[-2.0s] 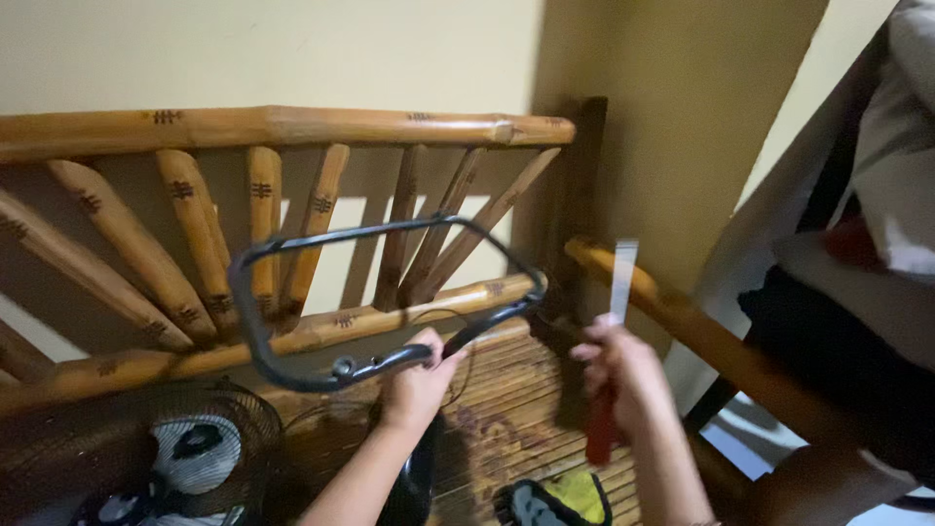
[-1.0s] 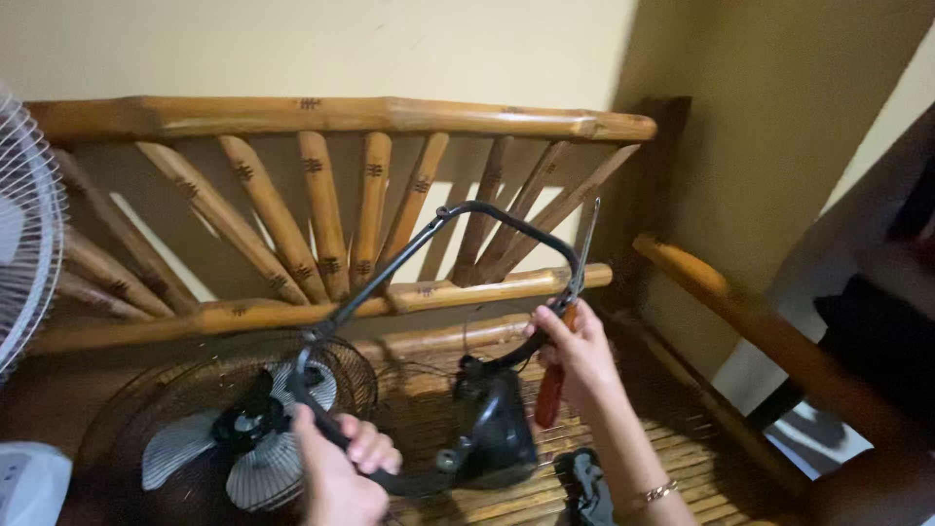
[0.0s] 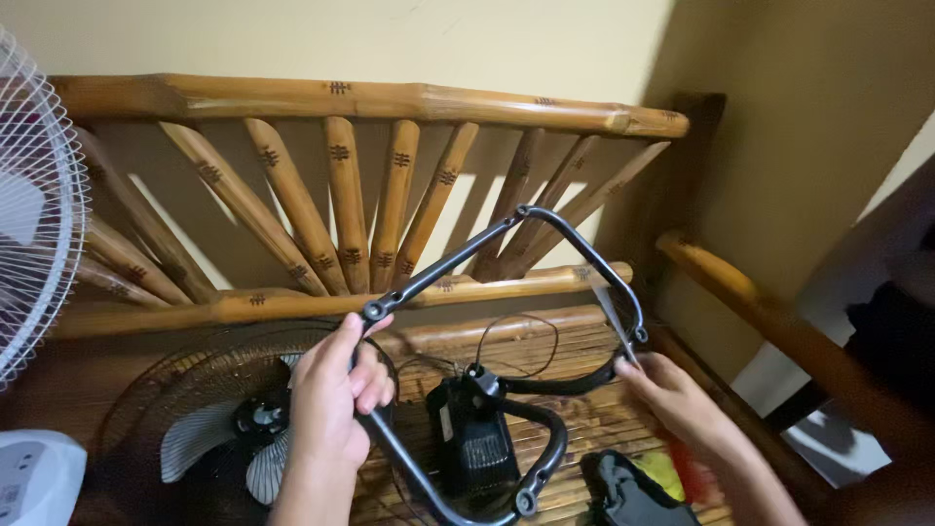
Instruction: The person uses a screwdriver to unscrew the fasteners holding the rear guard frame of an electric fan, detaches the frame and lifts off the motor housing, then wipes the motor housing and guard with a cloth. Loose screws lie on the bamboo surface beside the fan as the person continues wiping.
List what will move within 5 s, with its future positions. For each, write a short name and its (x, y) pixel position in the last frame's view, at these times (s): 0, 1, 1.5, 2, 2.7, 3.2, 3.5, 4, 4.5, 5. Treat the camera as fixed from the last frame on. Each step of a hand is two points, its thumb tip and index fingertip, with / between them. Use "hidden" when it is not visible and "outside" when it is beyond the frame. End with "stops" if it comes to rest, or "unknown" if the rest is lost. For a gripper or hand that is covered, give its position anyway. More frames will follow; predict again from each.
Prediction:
orange-handled screwdriver: (643, 380) (619, 319) (673, 367) (679, 367) (674, 366) (669, 360) (673, 359) (672, 358) (669, 353) (665, 347)
black tubular fan frame with motor housing: (497, 365) (494, 393) (516, 402) (510, 403) (508, 406) (505, 406) (506, 407) (505, 408) stops
left hand: (349, 323)/(387, 323) (431, 329)/(437, 290) (457, 336)/(470, 312) (468, 339)/(478, 315) (465, 334)/(476, 312) (464, 335)/(475, 314) (464, 335)/(475, 314) (462, 334)/(473, 313) stops
right hand: (626, 373)/(629, 380) (663, 367)/(650, 305) (756, 414)/(712, 356) (763, 418)/(722, 349) (765, 416)/(724, 347) (767, 410)/(719, 340) (767, 408)/(718, 340) (761, 404)/(719, 336) (763, 397)/(710, 327) (779, 401)/(744, 361)

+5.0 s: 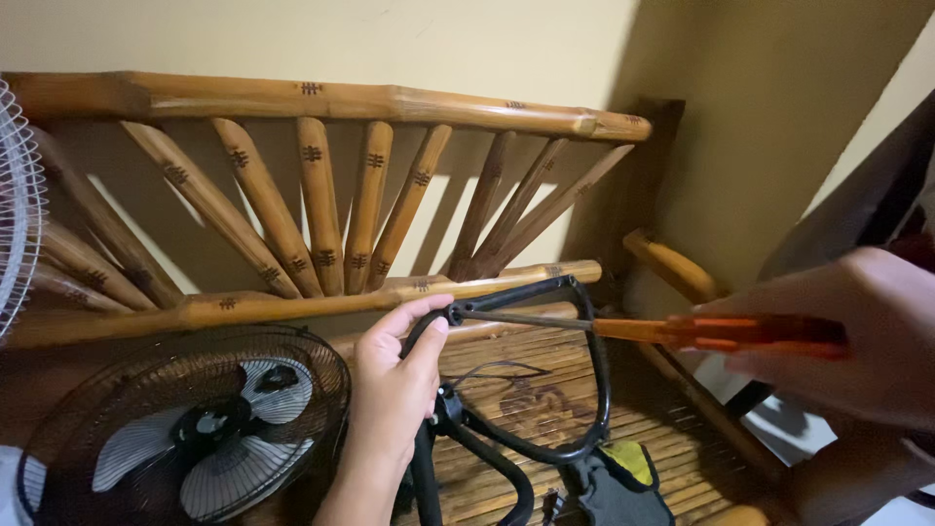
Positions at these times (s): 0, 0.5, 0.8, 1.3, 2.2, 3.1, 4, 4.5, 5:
orange-handled screwdriver: (643, 330) (636, 272) (635, 285) (630, 295) (619, 294) (600, 279) (593, 255) (591, 271) (590, 292)
black tubular fan frame with motor housing: (489, 394) (488, 391) (487, 398) (486, 392) (481, 393) (467, 384) (474, 389) (469, 384) (464, 373)
left hand: (446, 323)/(456, 301) (442, 321)/(448, 297) (446, 321)/(454, 298) (424, 322)/(442, 303) (416, 321)/(436, 301) (399, 310)/(415, 287) (413, 310)/(411, 286) (413, 312)/(394, 262) (408, 307)/(397, 285)
right hand: (747, 374)/(714, 339) (733, 291)/(699, 256) (748, 298)/(678, 274) (745, 293)/(759, 288) (724, 291)/(755, 302) (723, 211)/(712, 206) (663, 230)/(654, 132) (708, 219)/(703, 240) (698, 327)/(702, 278)

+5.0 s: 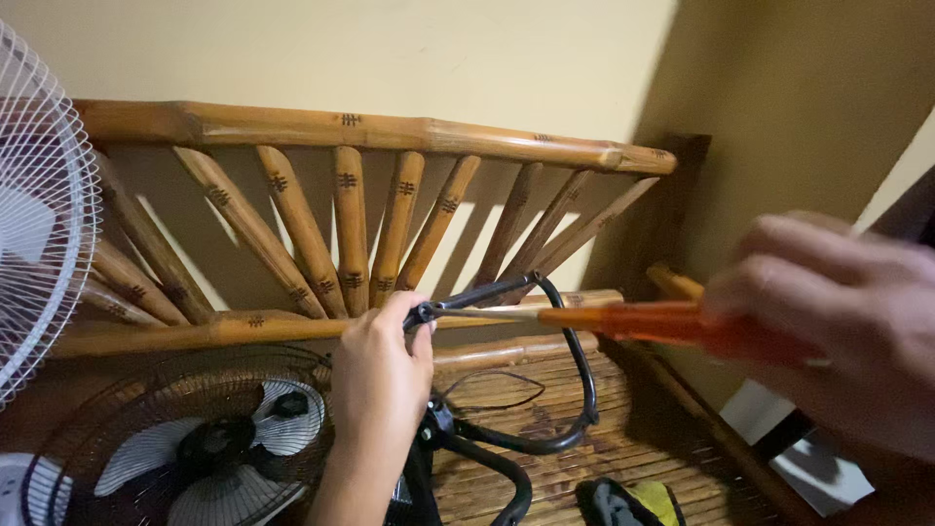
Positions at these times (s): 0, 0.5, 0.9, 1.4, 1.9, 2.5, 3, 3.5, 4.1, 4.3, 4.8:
orange-handled screwdriver: (602, 319) (616, 299) (618, 314) (632, 304) (631, 298) (621, 311) (625, 312) (629, 304) (629, 286) stops
black tubular fan frame with motor housing: (479, 392) (480, 408) (481, 406) (490, 414) (488, 411) (481, 403) (479, 400) (486, 418) stops
left hand: (428, 326)/(419, 304) (442, 330)/(431, 309) (448, 335)/(436, 305) (460, 340)/(446, 295) (454, 329)/(452, 311) (443, 326)/(437, 303) (441, 325)/(433, 296) (449, 340)/(449, 308) (458, 324)/(451, 311) (473, 328)/(465, 314) (471, 327)/(475, 311)
right hand: (705, 356)/(710, 310) (710, 276)/(737, 300) (704, 320)/(727, 309) (730, 287)/(760, 306) (721, 319)/(734, 242) (722, 349)/(711, 302) (721, 337)/(726, 298) (720, 285)/(753, 303) (719, 299)/(706, 237) (730, 276)/(746, 273) (736, 304)/(726, 262)

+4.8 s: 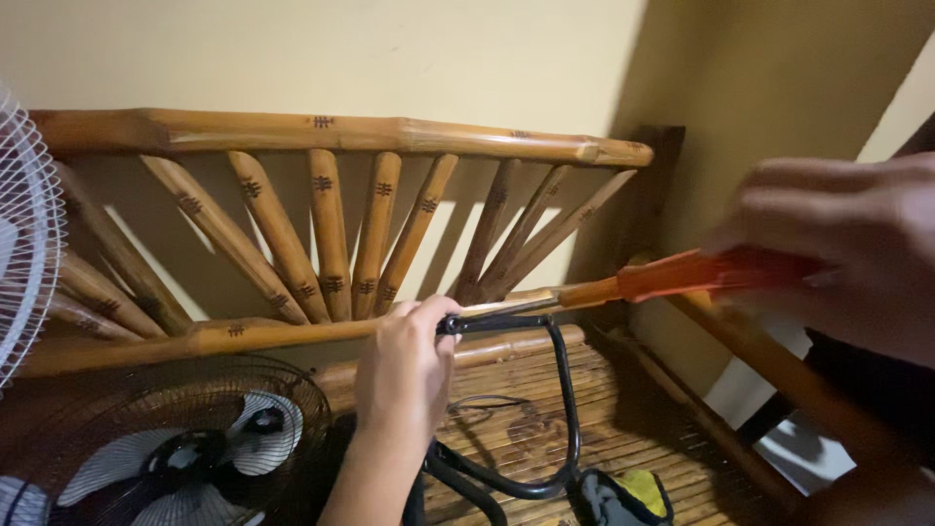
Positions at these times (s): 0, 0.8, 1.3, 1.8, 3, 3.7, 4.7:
orange-handled screwdriver: (614, 288) (608, 273) (577, 254) (585, 248) (656, 398) (648, 382) (662, 393)
black tubular fan frame with motor housing: (475, 421) (470, 409) (465, 410) (461, 412) (458, 430) (467, 427) (476, 430)
left hand: (452, 333)/(456, 315) (444, 319)/(438, 304) (442, 313)/(429, 297) (446, 326)/(437, 305) (513, 372)/(514, 348) (524, 364)/(517, 346) (538, 376)/(541, 356)
right hand: (718, 302)/(706, 259) (676, 273)/(685, 271) (661, 228)/(661, 222) (662, 170)/(664, 190) (764, 424)/(755, 411) (760, 378)/(742, 363) (768, 394)/(749, 383)

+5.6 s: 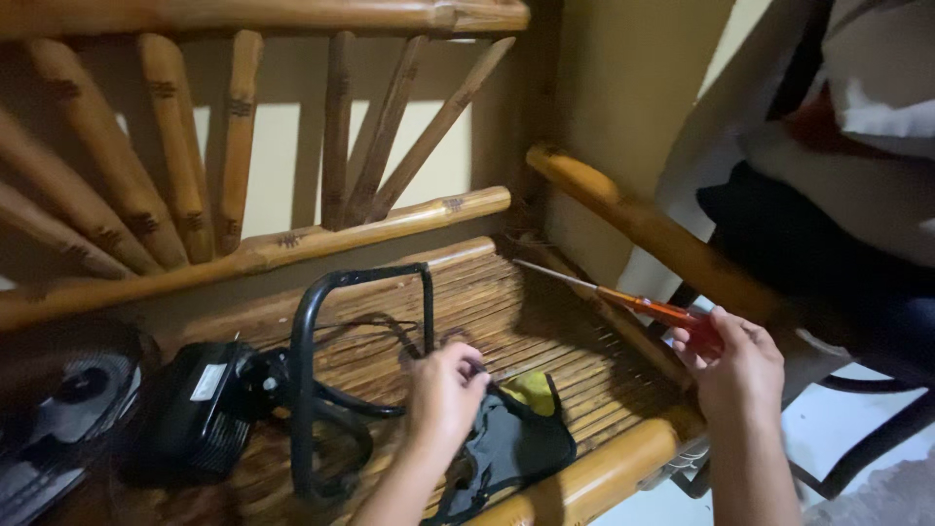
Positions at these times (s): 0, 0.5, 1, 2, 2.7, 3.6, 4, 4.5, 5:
orange-handled screwdriver: (625, 300) (648, 310) (617, 289) (491, 393) (485, 372) (485, 371) stops
black tubular fan frame with motor housing: (321, 380) (321, 380) (321, 380) (323, 327) (337, 319) stops
small black screw fastener: (476, 370) (507, 358) stops
left hand: (484, 378)/(478, 365) (496, 361)/(508, 350) (497, 315)/(506, 305) (281, 305)/(272, 262) (312, 287)/(300, 251) (316, 284)/(304, 250) stops
right hand: (725, 313)/(718, 314) (757, 331)/(753, 333) (721, 302)/(708, 303) (599, 357)/(585, 359) (590, 345)/(580, 350) stops

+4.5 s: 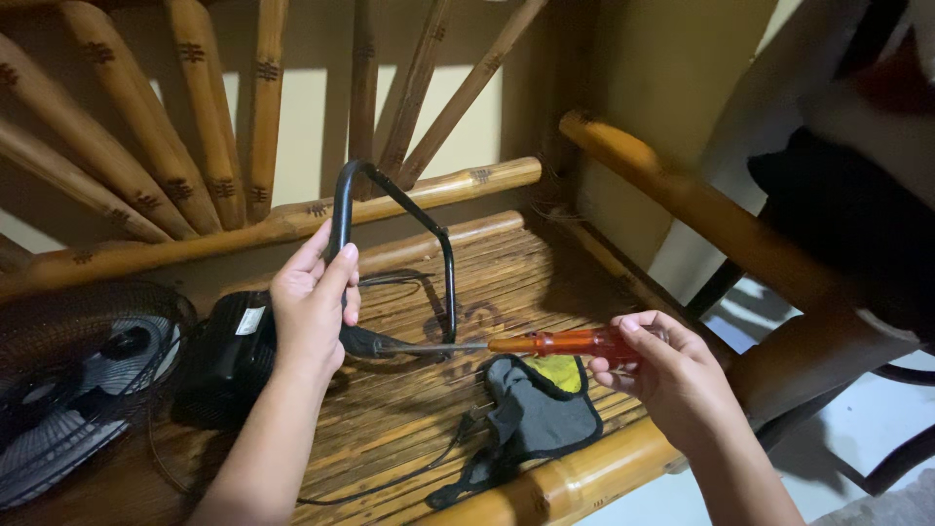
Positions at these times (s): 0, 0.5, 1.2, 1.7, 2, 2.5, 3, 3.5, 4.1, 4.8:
orange-handled screwdriver: (516, 343) (517, 341) (521, 350) (521, 363) (517, 385) (518, 381) (513, 360) (512, 353) (505, 353) (506, 342)
left hand: (355, 251)/(342, 217) (354, 250)/(341, 216) (352, 262)/(347, 232) (332, 269)/(349, 326) (330, 267)/(346, 323) (333, 273)/(347, 325) (319, 267)/(340, 320) (320, 251)/(342, 307) stops
right hand: (632, 321)/(617, 324) (632, 322)/(619, 324) (617, 335)/(605, 342) (610, 343)/(604, 358) (605, 362)/(588, 380) (598, 369)/(582, 365) (606, 316)/(604, 364) (601, 351)/(606, 348) (595, 333)/(592, 362) (608, 329)/(594, 301)

